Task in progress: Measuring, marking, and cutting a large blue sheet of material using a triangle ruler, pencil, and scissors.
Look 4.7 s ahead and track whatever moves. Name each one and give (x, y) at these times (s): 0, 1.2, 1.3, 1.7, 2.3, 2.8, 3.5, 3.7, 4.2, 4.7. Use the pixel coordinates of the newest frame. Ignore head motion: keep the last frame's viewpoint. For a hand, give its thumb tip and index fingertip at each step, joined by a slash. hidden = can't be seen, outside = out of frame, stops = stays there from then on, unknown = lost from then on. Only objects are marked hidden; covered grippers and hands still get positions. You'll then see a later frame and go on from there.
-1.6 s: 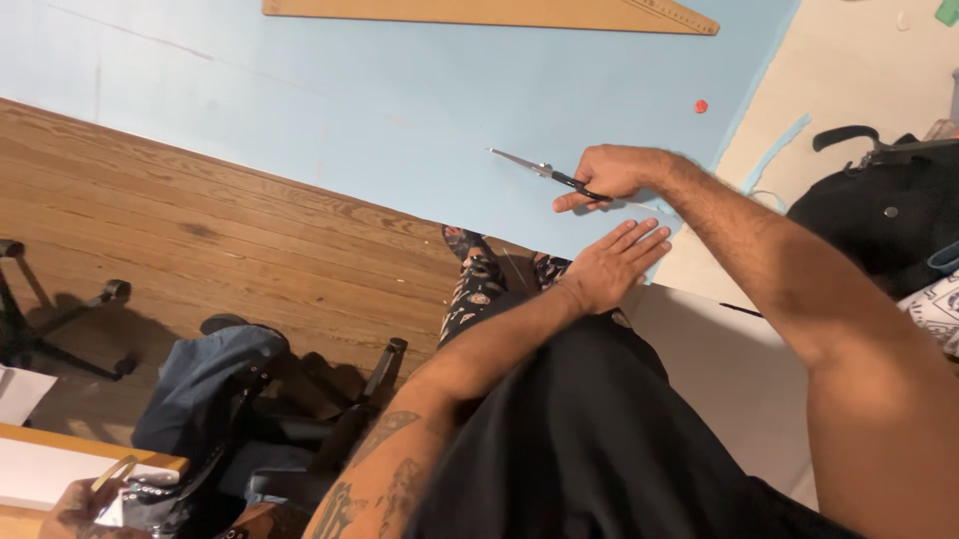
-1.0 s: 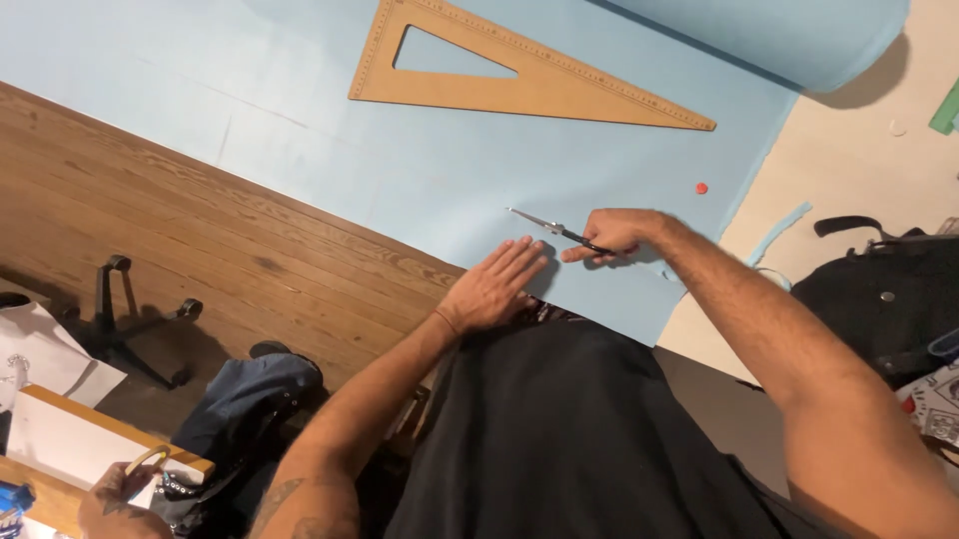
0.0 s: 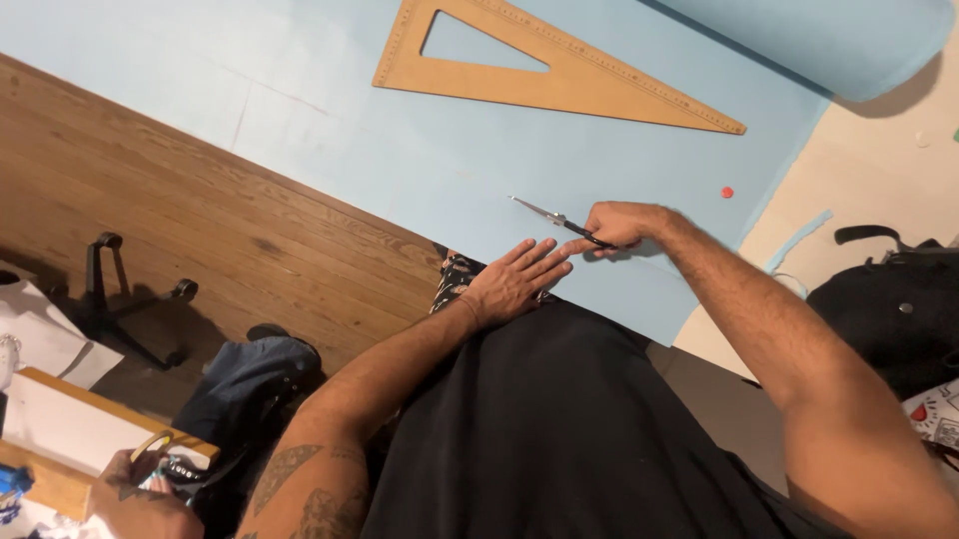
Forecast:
black-handled scissors: (560, 220) (529, 204) (528, 205) (512, 195) (489, 184) (472, 174) (445, 163) (436, 158) (416, 151) (405, 145)
left hand: (537, 301)/(569, 263) (542, 288)/(568, 267) (542, 288)/(568, 267) (541, 281)/(569, 266) (540, 277)/(569, 266) (537, 277)/(568, 265) (531, 288)/(566, 263) (526, 287)/(566, 263) (509, 302)/(566, 263) (511, 303)/(565, 262)
right hand: (580, 251)/(597, 257) (550, 240)/(567, 244) (548, 238)/(566, 243) (533, 233)/(551, 237) (493, 217)/(532, 221) (474, 209)/(517, 213) (446, 199)/(489, 201) (439, 195)/(481, 197) (415, 186)/(459, 189) (404, 180)/(444, 185)

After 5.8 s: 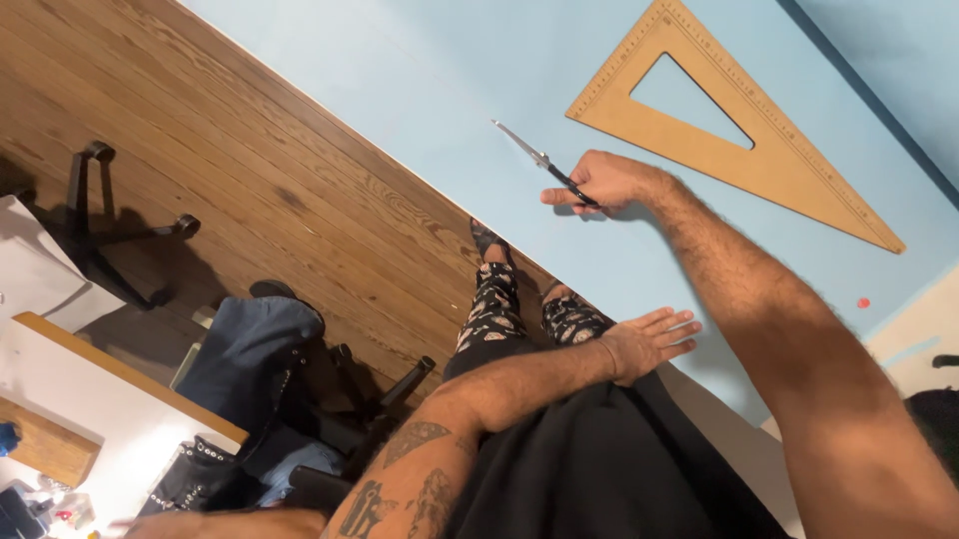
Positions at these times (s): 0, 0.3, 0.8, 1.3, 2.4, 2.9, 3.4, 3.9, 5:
black-handled scissors: (545, 163) (529, 149) (505, 131) (482, 114) (471, 104) (468, 98) (459, 92) (436, 72) (373, 24)
left hand: (623, 367)/(690, 342) (626, 364)/(689, 342) (642, 362)/(692, 343) (655, 360)/(691, 344) (451, 200)/(481, 175) (435, 215)/(480, 164) (437, 211)/(480, 162) stops
right hand: (537, 204)/(582, 216) (522, 192)/(568, 205) (497, 175)/(545, 189) (476, 157)/(525, 171) (474, 151)/(512, 166) (479, 146)/(506, 156) (471, 141)/(499, 151) (442, 121)/(479, 131) (369, 71)/(422, 89)

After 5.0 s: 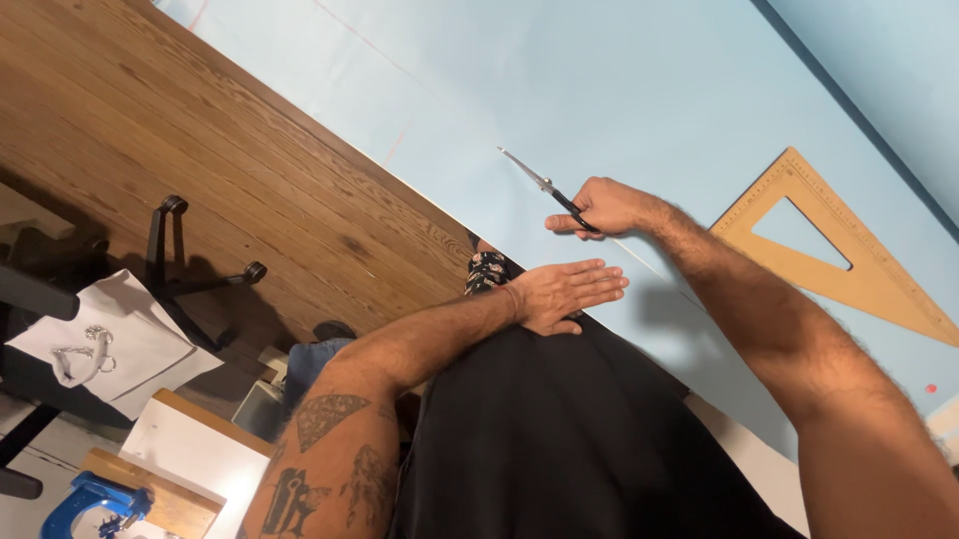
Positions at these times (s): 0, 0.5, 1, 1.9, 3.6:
black-handled scissors: (547, 187) (532, 173) (503, 154) (457, 130) hidden
left hand: (584, 332)/(623, 293) (582, 332)/(621, 292) (575, 332)/(617, 291) (578, 318)/(610, 307) (469, 218)/(376, 115)
right hand: (544, 229)/(586, 241) (528, 217)/(571, 229) (496, 197)/(541, 211) (459, 169)/(503, 186) unknown

